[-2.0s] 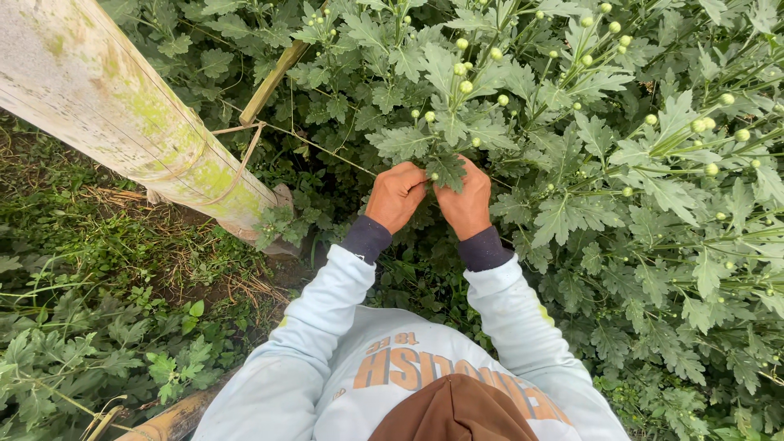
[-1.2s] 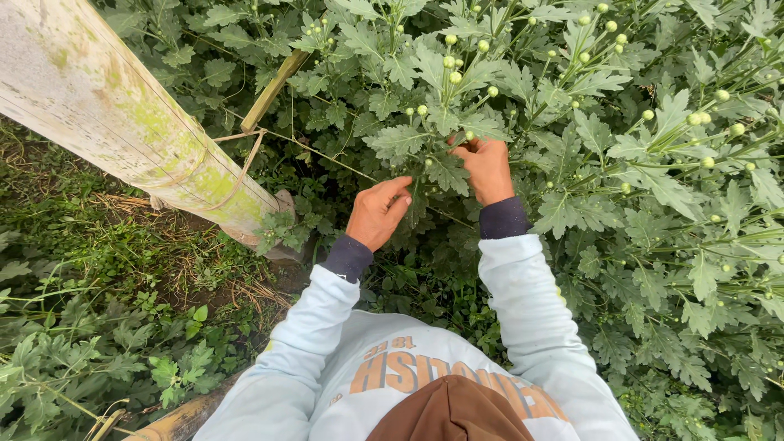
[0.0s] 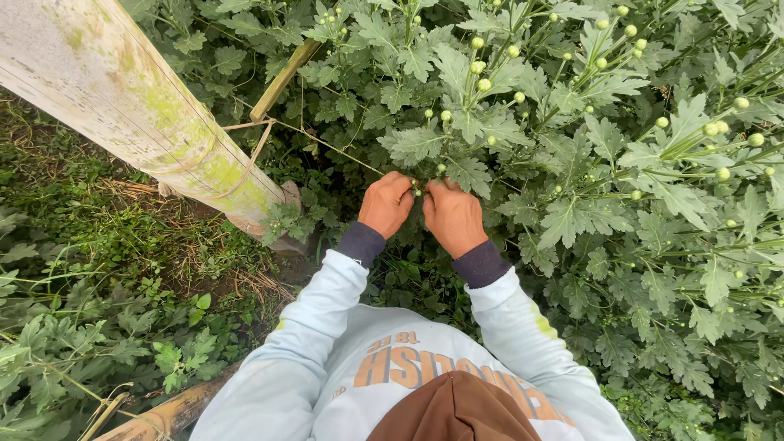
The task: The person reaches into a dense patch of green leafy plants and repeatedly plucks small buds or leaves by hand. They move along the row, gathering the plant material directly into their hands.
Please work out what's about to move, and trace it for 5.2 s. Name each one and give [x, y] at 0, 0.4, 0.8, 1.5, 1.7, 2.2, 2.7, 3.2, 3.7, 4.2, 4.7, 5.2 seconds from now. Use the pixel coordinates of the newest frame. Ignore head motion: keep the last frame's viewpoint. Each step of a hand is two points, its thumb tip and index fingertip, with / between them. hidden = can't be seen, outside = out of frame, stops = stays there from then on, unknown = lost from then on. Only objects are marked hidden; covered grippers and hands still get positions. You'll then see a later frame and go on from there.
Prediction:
small green flower buds: [416, 190] [409, 186] [406, 178] hidden hidden hidden hidden hidden hidden [438, 184] hidden hidden
left hand: [408, 189]/[413, 191] [404, 192]/[401, 190] [394, 185]/[399, 187] [397, 177]/[400, 181] [402, 176]/[408, 177] [430, 190]/[431, 174] [452, 178]/[446, 188] [436, 179]/[437, 188] [420, 180]/[423, 185] [427, 188]/[427, 183] [422, 191]/[417, 199] [470, 225]/[474, 226]
right hand: [429, 196]/[429, 189] [431, 192]/[430, 190] [423, 191]/[413, 174] [465, 196]/[459, 193] [466, 182]/[465, 168] [458, 181]/[453, 175] [467, 192]/[462, 190] [472, 181]/[462, 181] [461, 176]/[461, 169] [445, 193]/[450, 189] [454, 195]/[451, 203] [497, 113]/[509, 85]

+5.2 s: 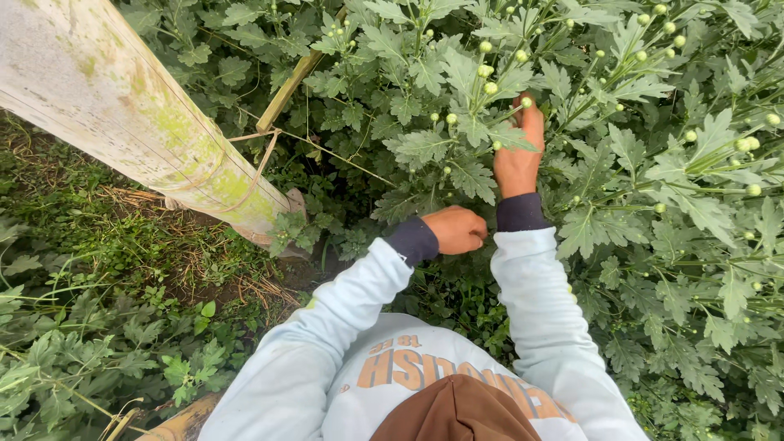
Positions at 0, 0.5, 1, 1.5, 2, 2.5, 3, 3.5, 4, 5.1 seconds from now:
left hand: [483, 238]/[486, 237] [467, 142]/[440, 119] [470, 102]/[461, 78] [473, 114]/[474, 104] [456, 122]/[455, 116] [466, 115]/[458, 110] [469, 110]/[461, 98] [463, 140]/[464, 137] [470, 143]/[477, 130] [594, 61]/[598, 57]
right hand: [509, 125]/[521, 97] [492, 103]/[496, 81] [477, 98]/[473, 95] [479, 108]/[477, 106] [512, 93]/[508, 88] [503, 106]/[501, 105] [531, 106]/[519, 119] [597, 137]/[596, 131] [618, 130]/[624, 117] [647, 69]/[655, 58]

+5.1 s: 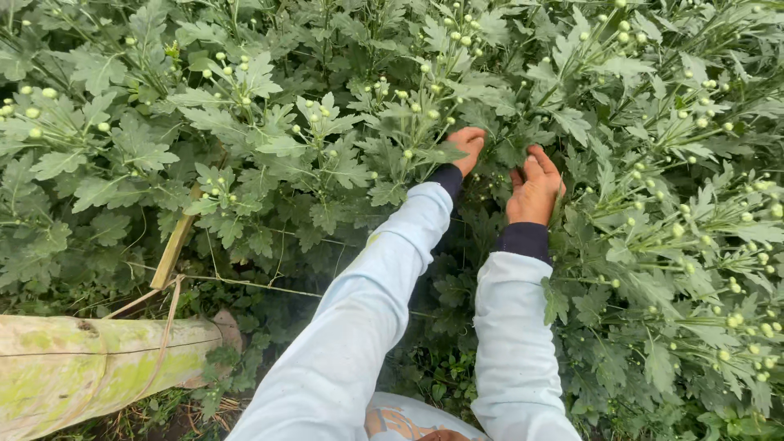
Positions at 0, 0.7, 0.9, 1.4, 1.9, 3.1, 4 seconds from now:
left hand: [482, 138]/[484, 131] [477, 156]/[481, 141] [487, 151]/[481, 147] [481, 166]/[474, 169] [492, 149]/[480, 159] [487, 150]/[482, 147] [473, 310]/[474, 283]
right hand: [527, 161]/[531, 149] [520, 175]/[527, 165] [520, 177]/[527, 166] [521, 175]/[528, 164] [524, 175]/[531, 163] [521, 175]/[526, 163] [469, 202]/[470, 183]

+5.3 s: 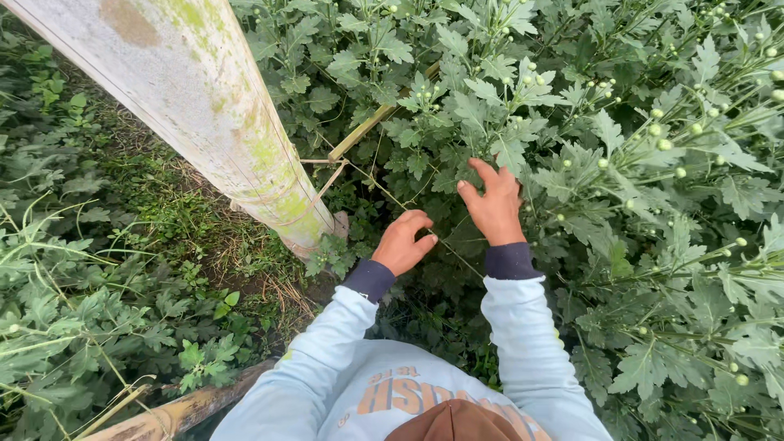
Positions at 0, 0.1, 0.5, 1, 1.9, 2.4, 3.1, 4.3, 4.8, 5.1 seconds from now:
left hand: [434, 238]/[431, 225] [421, 239]/[418, 225] [385, 265]/[382, 255] [377, 287]/[372, 277] [225, 230]/[234, 234] outside outside/[253, 3] outside outside outside
right hand: [461, 182]/[471, 160] [464, 177]/[484, 149] [466, 196]/[483, 171] [477, 203]/[489, 182] [483, 163]/[489, 160] [508, 207]/[514, 203] [496, 205]/[503, 201] [73, 47]/[88, 44] [235, 73]/[244, 72] [254, 79]/[262, 79]

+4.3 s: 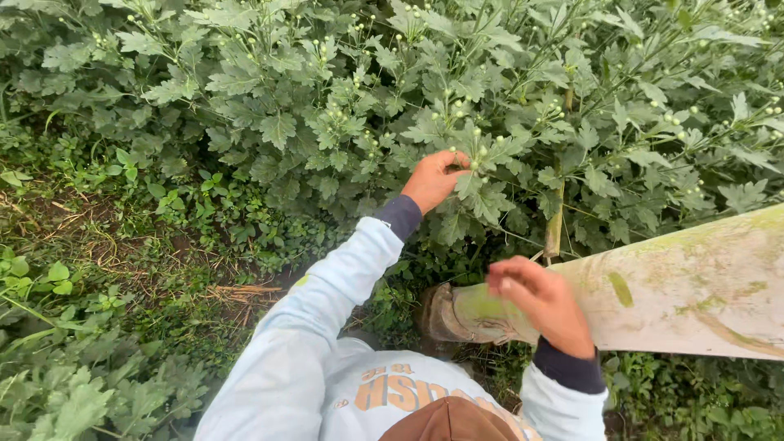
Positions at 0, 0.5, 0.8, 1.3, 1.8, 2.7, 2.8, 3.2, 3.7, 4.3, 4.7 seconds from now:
left hand: [468, 172]/[466, 163] [468, 138]/[471, 141] [471, 138]/[468, 144] [490, 139]/[489, 141] [485, 141]/[483, 139] [467, 130]/[464, 134] [469, 125]/[469, 128] [468, 115]/[473, 118] [583, 101]/[584, 92] [585, 40]/[568, 13] [603, 41]/[595, 13]
right hand: [503, 286]/[493, 272] [473, 210]/[472, 204] [461, 203]/[462, 199] [482, 179]/[473, 185] [471, 182]/[469, 193] [473, 187]/[474, 175] [472, 176]/[471, 171] [530, 148]/[525, 150] [556, 140]/[548, 132] [630, 99]/[643, 84] [621, 102]/[600, 97]

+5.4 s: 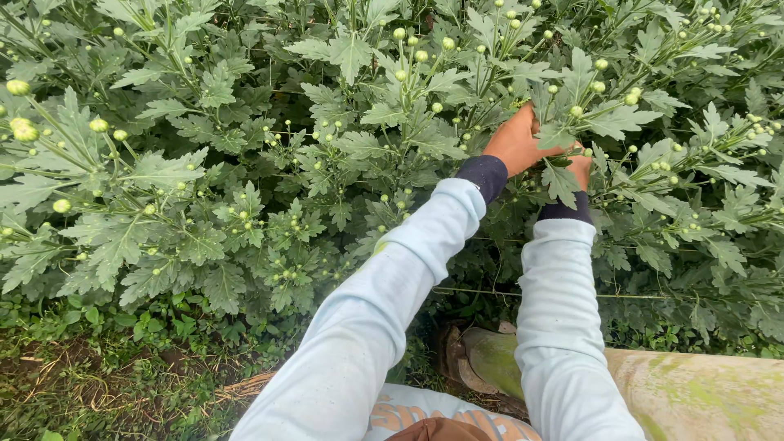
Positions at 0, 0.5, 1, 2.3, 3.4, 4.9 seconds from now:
left hand: [559, 140]/[537, 100] [529, 146]/[508, 115] [528, 159]/[527, 122] [442, 121]/[444, 108] [452, 389]/[465, 371] [359, 141]/[357, 114]
right hand: [555, 136]/[558, 142] [556, 149]/[551, 141] [544, 169]/[541, 169] [573, 177]/[579, 181] [465, 213]/[467, 209] [386, 106]/[388, 97]

